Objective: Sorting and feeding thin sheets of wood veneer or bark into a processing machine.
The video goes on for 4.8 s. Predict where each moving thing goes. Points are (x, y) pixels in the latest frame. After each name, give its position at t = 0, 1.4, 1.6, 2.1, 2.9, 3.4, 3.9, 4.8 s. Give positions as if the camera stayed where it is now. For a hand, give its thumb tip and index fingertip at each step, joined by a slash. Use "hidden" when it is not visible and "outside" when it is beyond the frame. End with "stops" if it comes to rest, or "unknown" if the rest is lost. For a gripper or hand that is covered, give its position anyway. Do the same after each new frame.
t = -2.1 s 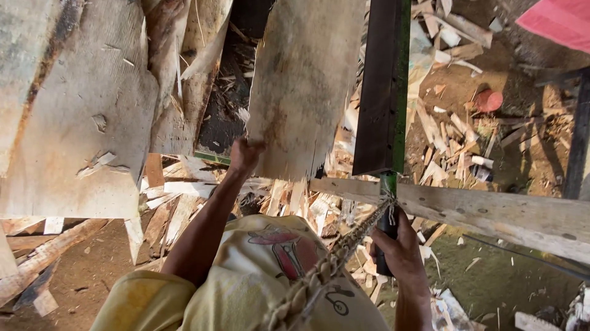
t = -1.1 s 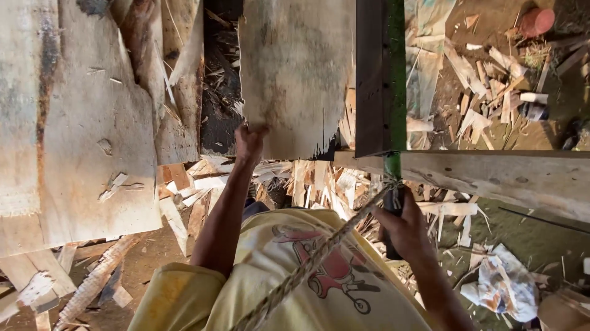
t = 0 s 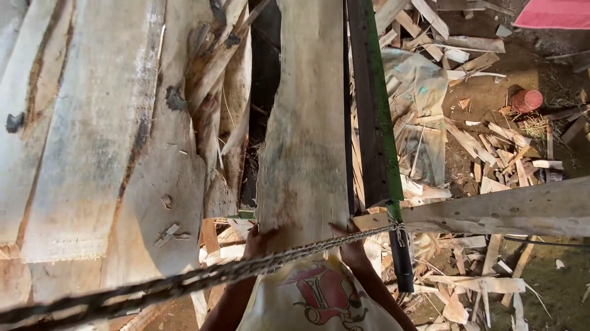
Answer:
narrow veneer strip: (307, 133) (316, 144) (316, 150) (311, 145) (314, 147) (319, 133) (322, 127) (314, 125)
green cutter blade lever with black handle: (375, 124) (381, 136) (377, 135) (372, 140) (373, 142) (367, 142) (366, 141) (386, 131)
left hand: (264, 228)/(268, 218) (293, 199)/(291, 185) (295, 209)/(290, 188) (290, 187)/(288, 168) (293, 180)/(290, 174) (296, 148)/(298, 143) (303, 144)/(301, 134) (288, 166)/(290, 163)
right hand: (335, 234)/(329, 223) (385, 257)/(390, 249) (385, 259)/(388, 247) (389, 254)/(392, 238) (387, 252)/(394, 238) (375, 250)/(384, 238) (372, 248)/(383, 239) (382, 249)/(391, 240)

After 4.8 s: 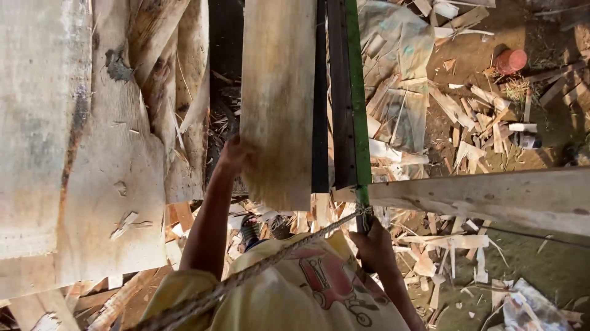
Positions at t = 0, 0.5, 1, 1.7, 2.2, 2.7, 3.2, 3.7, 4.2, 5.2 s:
narrow veneer strip: (278, 101) (262, 151) (269, 131) (194, 116) outside outside stops
green cutter blade lever with black handle: (349, 110) (342, 143) (296, 103) stops
split veneer sheet with a long knot hole: (37, 120) (37, 120) (37, 120) (37, 120) (37, 120) (37, 120) (37, 120) (37, 120) outside (62, 137)
left hand: (254, 147)/(255, 144) (248, 137)/(247, 133) (253, 155)/(257, 154) (229, 175)/(228, 166) outside/(6, 235) (54, 271)/(48, 270) (105, 234)/(73, 233) (41, 232)/(27, 256) (31, 240)/(26, 250) (174, 237)/(181, 225)
right hand: (351, 232)/(361, 221) (349, 226)/(358, 222) (333, 234)/(327, 226) (293, 233)/(291, 226) (167, 227)/(160, 201) (97, 296)/(79, 273) (197, 228)/(194, 220) (201, 231)/(199, 223) (192, 230)/(191, 222) (173, 175)/(175, 167)

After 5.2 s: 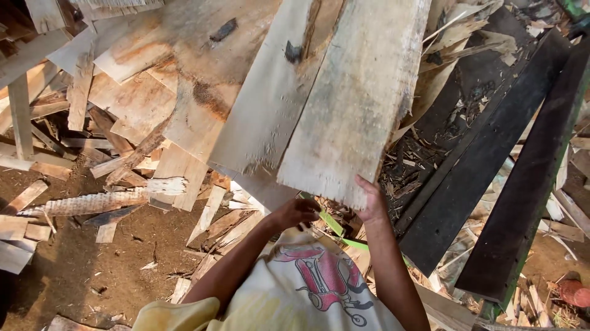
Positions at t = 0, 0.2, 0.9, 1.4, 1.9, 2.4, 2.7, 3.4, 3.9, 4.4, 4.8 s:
split veneer sheet with a long knot hole: (327, 87) (340, 94) (353, 113) (381, 145) (457, 218) (547, 231) (504, 219) (514, 240) (527, 250) (509, 241) (506, 243)
left hand: (316, 213)/(320, 207) (298, 208)/(303, 198) (311, 178)/(302, 161) (343, 154)/(332, 145) (427, 185)/(443, 189) (376, 191)/(382, 192) (360, 187)/(363, 188) (334, 195)/(333, 195) (333, 191)/(341, 190) (328, 191)/(332, 187) (335, 189)/(336, 185)
right hand: (359, 174)/(354, 166) (373, 186)/(368, 173) (377, 210)/(380, 199) (393, 242)/(394, 227) (401, 277)/(405, 257) (326, 232)/(345, 211) (378, 273)/(396, 270) (393, 313)/(391, 313) (392, 305)/(394, 300) (395, 310)/(396, 304) (395, 315)/(394, 306)

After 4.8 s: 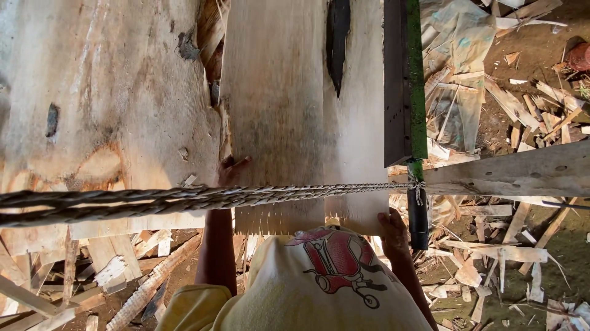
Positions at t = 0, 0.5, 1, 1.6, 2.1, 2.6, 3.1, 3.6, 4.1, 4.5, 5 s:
green cutter blade lever with black handle: (405, 97) (405, 97) (405, 97) (405, 97) (405, 97) (405, 97) (405, 97) (405, 97) (405, 97) (383, 91) (371, 87)
split veneer sheet with a long knot hole: (306, 115) (308, 113) (305, 112) (301, 97) (302, 73) (274, 90) (275, 100) (285, 101) (288, 108) (283, 116) (280, 107)
left hand: (254, 162)/(256, 157) (253, 167)/(255, 163) (245, 161)/(251, 158) (251, 162)/(244, 160) (294, 155)/(290, 153) (279, 181)/(280, 178) (274, 204)/(277, 199) (280, 195)/(280, 201) (288, 202)/(288, 198) (282, 211)/(286, 206) (282, 186)/(283, 183)
right hand: (381, 216)/(380, 209) (391, 217)/(384, 212) (376, 216)/(375, 209) (356, 211)/(349, 203) (318, 195)/(324, 156) (250, 245)/(239, 211) (348, 185)/(353, 184) (349, 194)/(347, 196) (368, 201)/(361, 195) (396, 206)/(399, 201) (390, 206)/(394, 193)

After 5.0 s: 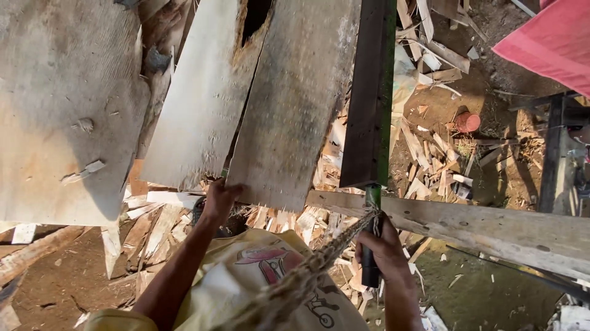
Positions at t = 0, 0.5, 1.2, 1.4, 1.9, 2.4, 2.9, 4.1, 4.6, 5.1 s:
green cutter blade lever with black handle: (370, 112) (356, 122) (373, 129) (392, 129) (371, 130) (375, 130) (364, 112) stops
split veneer sheet with a long knot hole: (258, 101) (261, 97) (286, 84) (287, 86) (291, 85) (277, 113) (281, 121) (273, 136) (273, 140) (285, 143)
left hand: (242, 186)/(243, 184) (249, 184)/(249, 177) (277, 149)/(274, 141) (279, 150)/(274, 143) (278, 153)/(273, 143) (260, 204)/(261, 209) (165, 211)/(171, 209) (201, 127)/(205, 107) (206, 135)/(205, 123) (203, 106)/(215, 97)
right hand: (359, 233)/(364, 219) (329, 234)/(338, 220) (350, 227)/(363, 216) (370, 224)/(377, 213) (344, 225)/(351, 225) (376, 219)/(357, 219) (315, 216)/(321, 216) (329, 187)/(323, 175) (319, 189)/(328, 167) (334, 202)/(338, 179)

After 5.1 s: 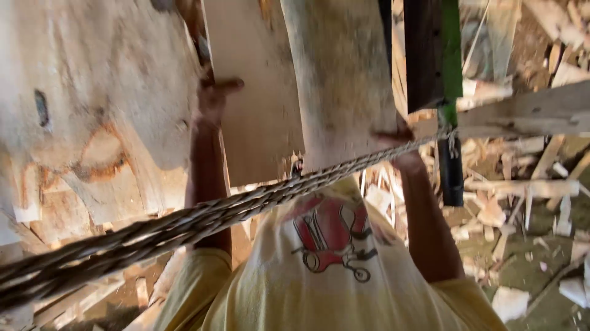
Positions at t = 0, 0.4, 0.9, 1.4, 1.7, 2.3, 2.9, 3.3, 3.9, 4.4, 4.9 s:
split veneer sheet with a long knot hole: (302, 90) (277, 73) (96, 140) outside outside stops
wide veneer sheet with a brown ring stain: (106, 87) (106, 87) (106, 87) (106, 87) (106, 87) (106, 87) (106, 87) (43, 114) (25, 98) (31, 92) (23, 93)
left hand: (224, 82)/(234, 70) (207, 124)/(229, 113) (114, 201)/(98, 185) outside (39, 211)/(3, 217) (136, 198)/(99, 183) (150, 206)/(121, 187) (114, 189)/(114, 177) (37, 168)/(39, 173) (30, 162)/(52, 162) (14, 167)/outside
right hand: (384, 139)/(383, 113) (370, 162)/(361, 149) (280, 163)/(272, 132) outside (78, 174)/(67, 156) (203, 176)/(205, 155) (210, 176)/(224, 158) (213, 163)/(217, 157) (194, 161)/(201, 149) (187, 174)/(190, 166) (181, 172)/(183, 165)

